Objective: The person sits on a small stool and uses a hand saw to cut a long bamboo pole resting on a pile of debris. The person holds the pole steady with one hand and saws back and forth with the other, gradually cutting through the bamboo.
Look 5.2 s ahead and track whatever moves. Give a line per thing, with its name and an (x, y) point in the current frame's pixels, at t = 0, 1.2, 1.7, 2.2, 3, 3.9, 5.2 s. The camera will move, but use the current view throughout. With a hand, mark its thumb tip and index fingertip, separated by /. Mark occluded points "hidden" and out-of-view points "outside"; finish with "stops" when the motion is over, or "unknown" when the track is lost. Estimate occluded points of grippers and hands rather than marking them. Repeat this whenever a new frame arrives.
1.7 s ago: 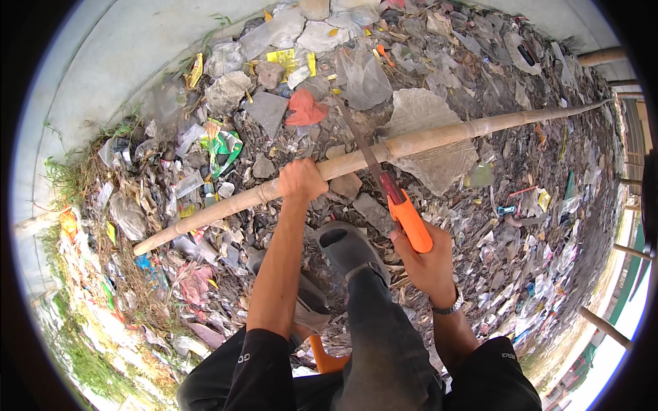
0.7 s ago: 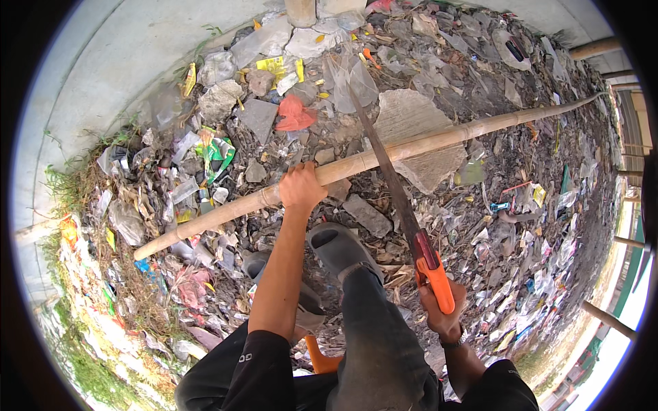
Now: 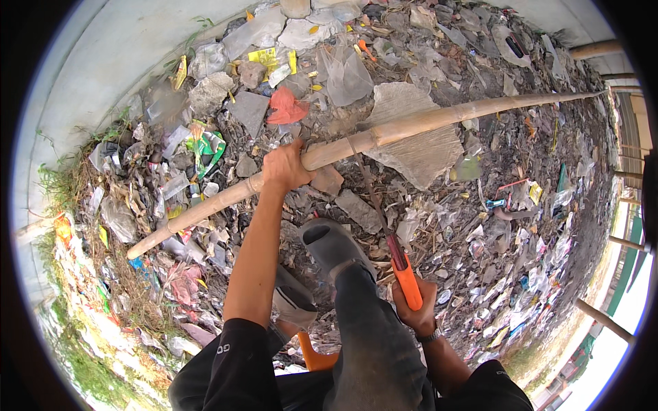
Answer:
hand saw with orange handle: (389, 234) (371, 190) (366, 181) (366, 168) (397, 262) (363, 174) (375, 218)
left hand: (309, 173)/(299, 157) (300, 171)/(297, 163) stops
right hand: (393, 285)/(397, 288) (387, 251)/(389, 254) (380, 245)/(384, 247) (376, 227)/(380, 229) (404, 310)/(405, 310) (372, 234)/(375, 233) (378, 265)/(381, 261)

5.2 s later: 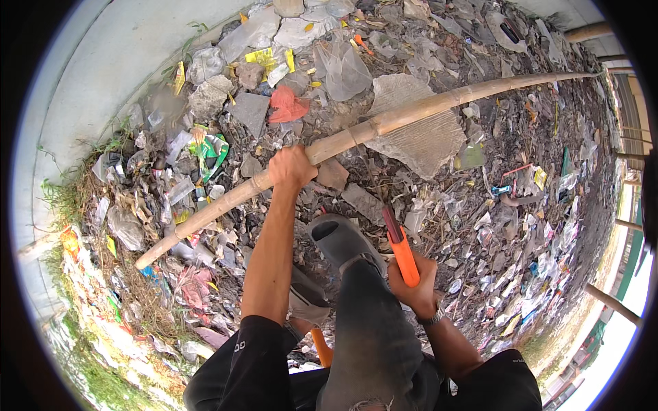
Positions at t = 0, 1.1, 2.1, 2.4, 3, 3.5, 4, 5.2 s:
hand saw with orange handle: (387, 211) (400, 214) (424, 182) (417, 187) (410, 237) (375, 150) (373, 145) (411, 234)
right hand: (392, 257)/(394, 253) (410, 266)/(411, 263) (446, 260)/(446, 245) (432, 256)/(433, 245) (419, 294)/(423, 294) (386, 197)/(390, 195) (387, 197)/(394, 195) (421, 289)/(425, 292)

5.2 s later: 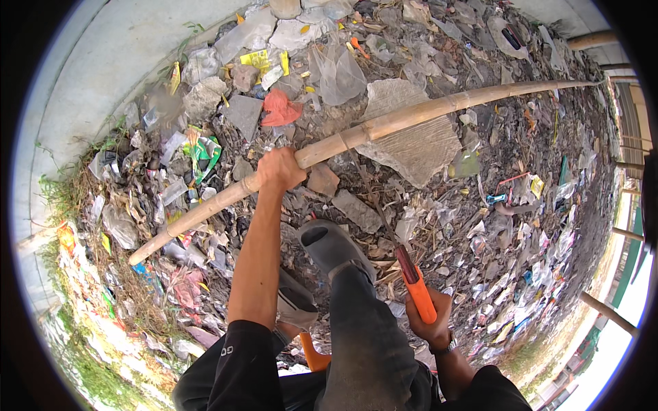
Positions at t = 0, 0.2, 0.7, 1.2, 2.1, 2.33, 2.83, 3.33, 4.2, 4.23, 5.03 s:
hand saw with orange handle: (398, 242) (372, 195) (393, 159) (380, 197) (378, 193) (367, 169) (376, 196) (381, 201) (382, 211) (381, 211) (385, 241)
long bamboo pole: (368, 130) (368, 133) (357, 135) (367, 131) (368, 147) (368, 147) (372, 142) (370, 136) (369, 130) (370, 130) (363, 125)
left hand: (296, 167)/(294, 159) (301, 169)/(294, 162) (298, 170)/(292, 159) (300, 170)/(294, 157) (520, 396)/(553, 389) (393, 212)/(410, 187) (302, 173)/(300, 158) (298, 172)/(297, 160) (302, 165)/(291, 159) (302, 165)/(292, 160) (297, 164)/(288, 154)
right hand: (406, 298)/(411, 301) (383, 245)/(385, 247) (409, 240)/(411, 229) (398, 254)/(400, 252) (401, 259)/(398, 247) (401, 261)/(398, 252) (395, 260)/(395, 253) (398, 263)/(401, 265) (393, 269)/(396, 269) (393, 268)/(397, 268) (415, 299)/(416, 295)

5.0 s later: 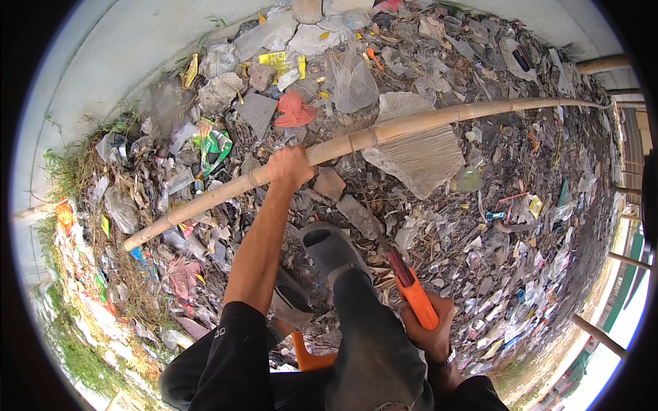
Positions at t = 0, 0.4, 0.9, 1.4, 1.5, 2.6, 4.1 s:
hand saw with orange handle: (387, 247) (395, 219) (412, 182) (383, 201) (387, 218) (387, 195) (387, 144)
right hand: (412, 305)/(413, 301) (413, 279)/(412, 274) (432, 256)/(430, 246) (396, 260)/(399, 255) (396, 276)/(398, 271) (398, 258)/(400, 258) (403, 193)/(402, 174)

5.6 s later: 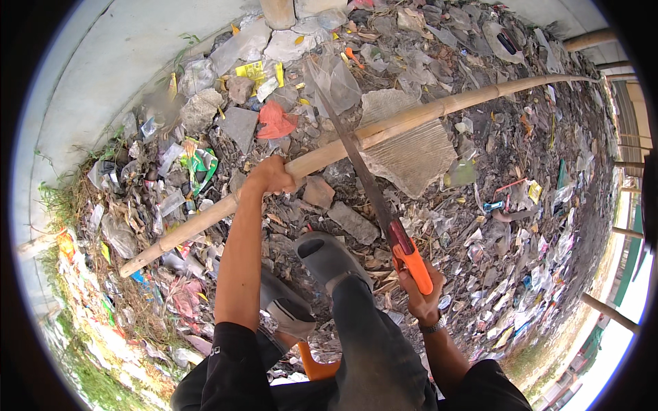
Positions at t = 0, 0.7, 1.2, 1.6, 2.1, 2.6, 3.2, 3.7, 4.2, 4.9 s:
hand saw with orange handle: (382, 211) (378, 226) (375, 229) (376, 227) (360, 189) (393, 254) (393, 261) (361, 195) (364, 189) (379, 208)
left hand: (290, 189)/(287, 180) (302, 177)/(289, 171) (299, 178)/(289, 171) (297, 179)/(290, 173) (300, 176)/(292, 170) (297, 179)/(290, 172) (296, 176)/(289, 170) stops
right hand: (402, 275)/(402, 265) (391, 285)/(400, 284) (391, 289)/(395, 285) (393, 290)/(397, 287) (375, 244)/(379, 241) (408, 314)/(410, 307) (405, 316)/(410, 313) (374, 249)/(379, 244) (380, 242)/(382, 236) (401, 266)/(409, 271)

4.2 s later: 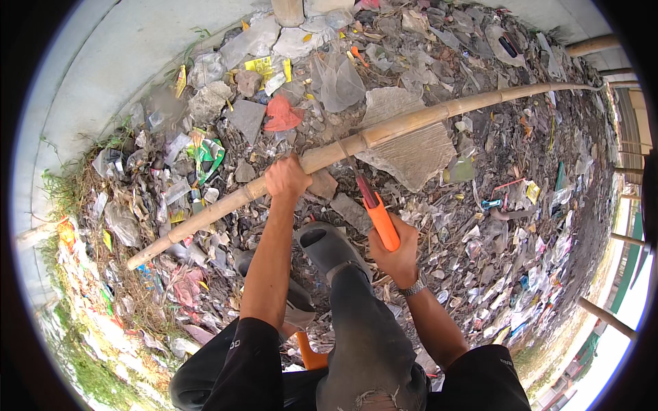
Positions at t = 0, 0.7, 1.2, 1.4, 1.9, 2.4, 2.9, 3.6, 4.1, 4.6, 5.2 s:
hand saw with orange handle: (360, 179) (375, 197) (391, 247) (369, 209) (362, 176) (386, 219) (385, 246) (355, 185) (361, 185) (367, 231) (347, 172)
long bamboo pole: (365, 139) (360, 136) (357, 136) (354, 137) (356, 135) (360, 145) (357, 147) (359, 152) stops
left hand: (300, 171)/(294, 164) (298, 167)/(287, 161) (291, 168)/(286, 164) (289, 168)/(284, 164) (293, 167)/(284, 161) (291, 177)/(286, 172) (289, 176)/(286, 174) (291, 178)/(288, 176) stops
right hand: (376, 230)/(378, 224) (396, 253)/(403, 258) (405, 300)/(412, 301) (383, 262)/(388, 260) (382, 236)/(386, 225) (402, 273)/(409, 276) (400, 300)/(406, 299) (365, 236)/(376, 234) (372, 236)/(384, 233) (369, 267)/(373, 263) (365, 242)/(379, 231)

